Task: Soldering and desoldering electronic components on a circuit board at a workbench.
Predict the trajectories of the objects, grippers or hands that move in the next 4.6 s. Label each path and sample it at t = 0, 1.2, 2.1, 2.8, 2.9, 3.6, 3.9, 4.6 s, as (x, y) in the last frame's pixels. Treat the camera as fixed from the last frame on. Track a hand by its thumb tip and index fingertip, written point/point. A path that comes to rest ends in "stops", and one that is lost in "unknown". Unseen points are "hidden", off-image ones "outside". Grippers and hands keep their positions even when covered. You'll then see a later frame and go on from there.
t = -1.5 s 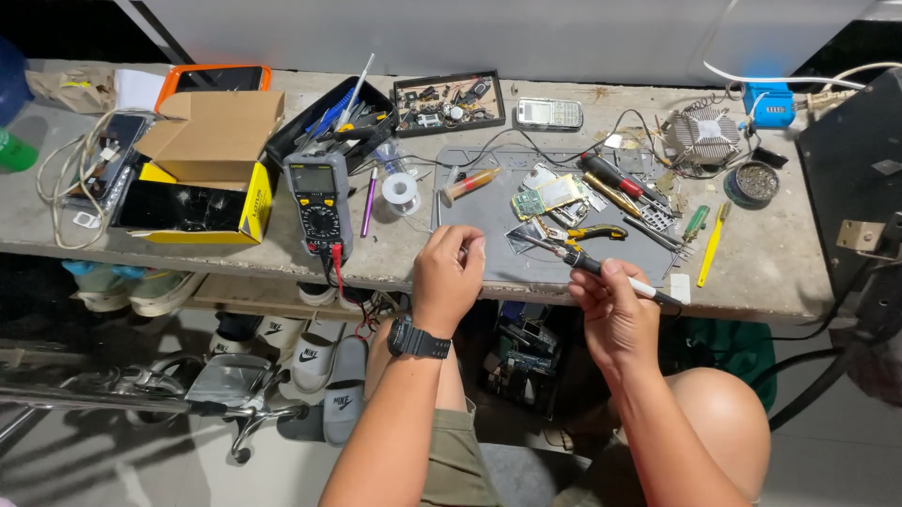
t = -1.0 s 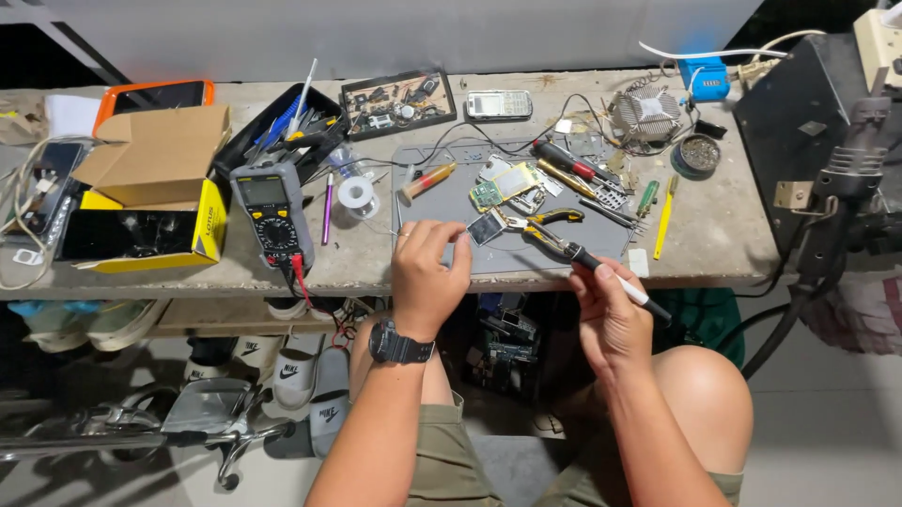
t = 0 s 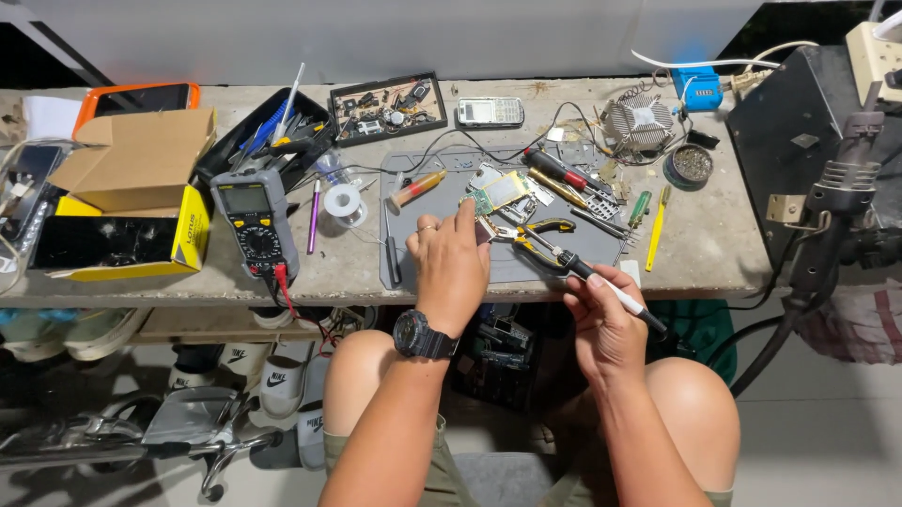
soldering iron with white and black handle: (592, 276) (605, 269) (599, 268) (586, 268) (586, 268) (607, 250) (609, 233) (698, 253)
left hand: (484, 250)/(470, 205) (506, 240)/(488, 200) (490, 250)/(482, 209) (489, 252)/(475, 207) (490, 252)/(474, 206) (357, 216)/(355, 197) (370, 246)/(377, 242) (503, 248)/(500, 250)
right hand: (590, 278)/(598, 270) (606, 265)/(612, 261) (602, 266)/(607, 262) (590, 269)/(597, 263) (590, 268)/(596, 264) (613, 246)/(618, 247) (617, 228)/(621, 230) (715, 256)/(722, 262)

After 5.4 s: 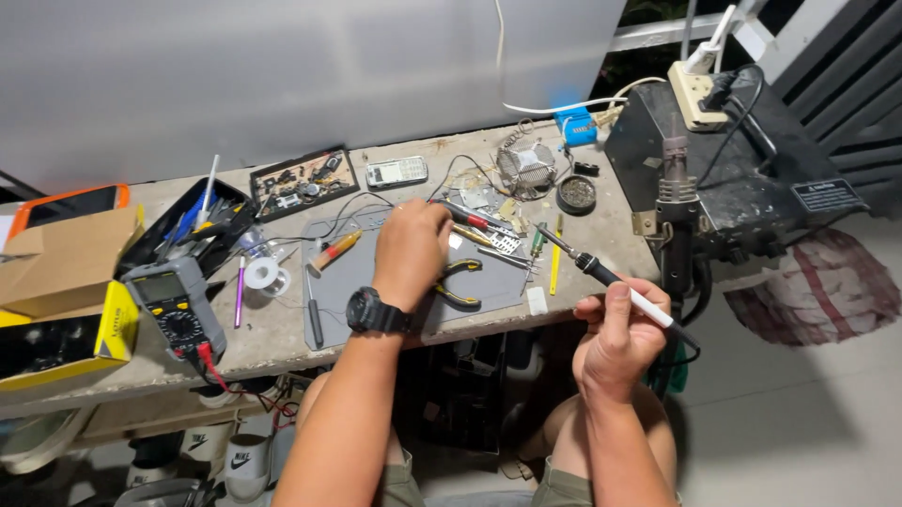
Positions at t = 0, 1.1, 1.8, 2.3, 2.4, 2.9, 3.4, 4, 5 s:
soldering iron with white and black handle: (609, 279) (547, 285) (532, 279) (539, 280) (540, 280) (565, 271) (586, 267) (585, 273) (500, 279)
left hand: (448, 226)/(445, 225) (370, 277)/(378, 269) (373, 282)/(380, 277) (378, 282)/(384, 278) (379, 281)/(384, 277) (433, 244)/(438, 244) (476, 204)/(479, 209) (465, 196)/(474, 205) (382, 286)/(377, 281)
right hand: (624, 284)/(629, 286) (553, 282)/(559, 285) (532, 272)/(542, 276) (539, 273)/(549, 277) (541, 274)/(551, 278) (570, 270)/(578, 274) (591, 267)/(599, 269) (589, 269)/(594, 271) (503, 271)/(511, 270)

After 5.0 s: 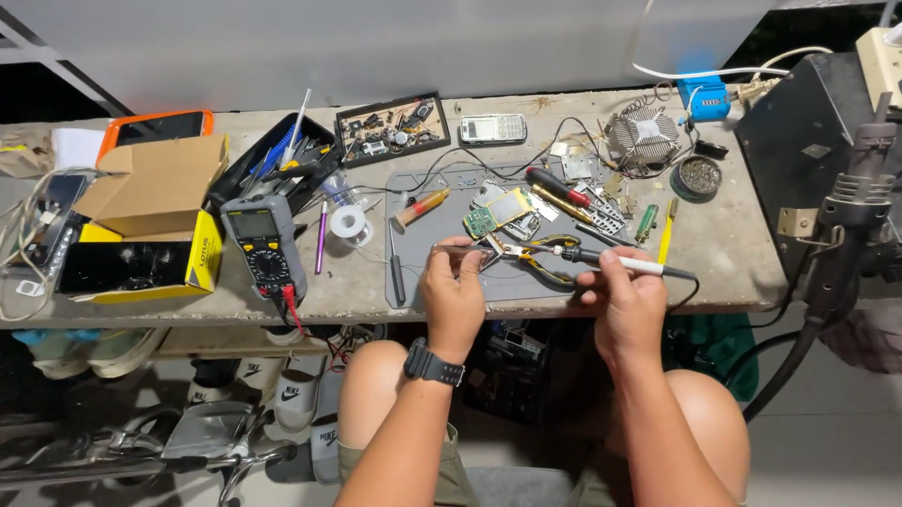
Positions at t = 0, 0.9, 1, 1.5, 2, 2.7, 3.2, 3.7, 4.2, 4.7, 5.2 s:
soldering iron with white and black handle: (599, 259) (598, 225) (597, 224) (589, 225) (585, 227) stops
left hand: (474, 250)/(468, 244) (490, 273)/(471, 263) (488, 270)/(472, 262) (477, 251)/(468, 254) (468, 239)/(477, 232) (473, 248)/(468, 240) stops
right hand: (606, 251)/(613, 250) (606, 211)/(613, 207) (603, 210)/(610, 207) (595, 211)/(603, 208) (590, 212)/(597, 209) stops

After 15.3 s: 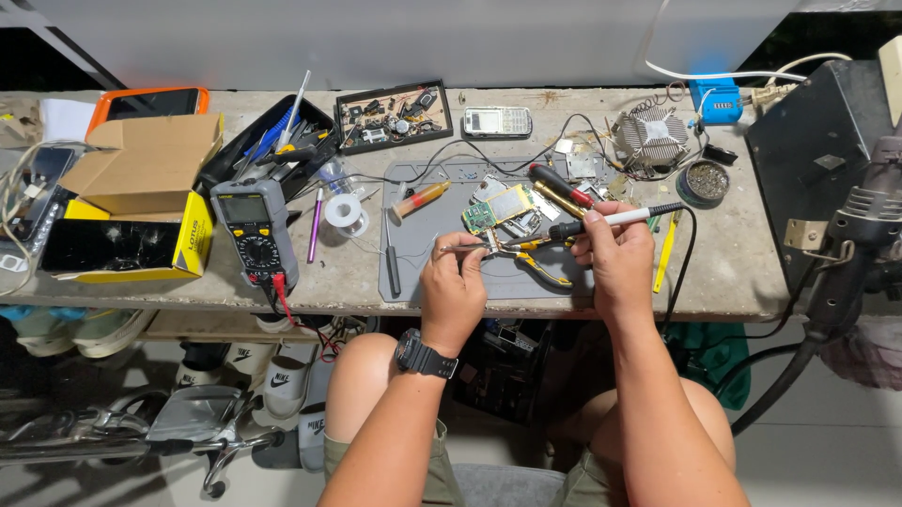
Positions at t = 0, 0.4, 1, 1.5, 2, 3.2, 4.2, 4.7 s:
soldering iron with white and black handle: (585, 227) (586, 227) (586, 226) (613, 256) (570, 309) (545, 323) stops
right hand: (591, 213)/(599, 209) (591, 214)/(599, 208) (593, 212)/(600, 208) (615, 244)/(620, 251) (567, 308)/(576, 299) (545, 320)/(558, 318) (536, 323)/(552, 318) (538, 323)/(552, 319)

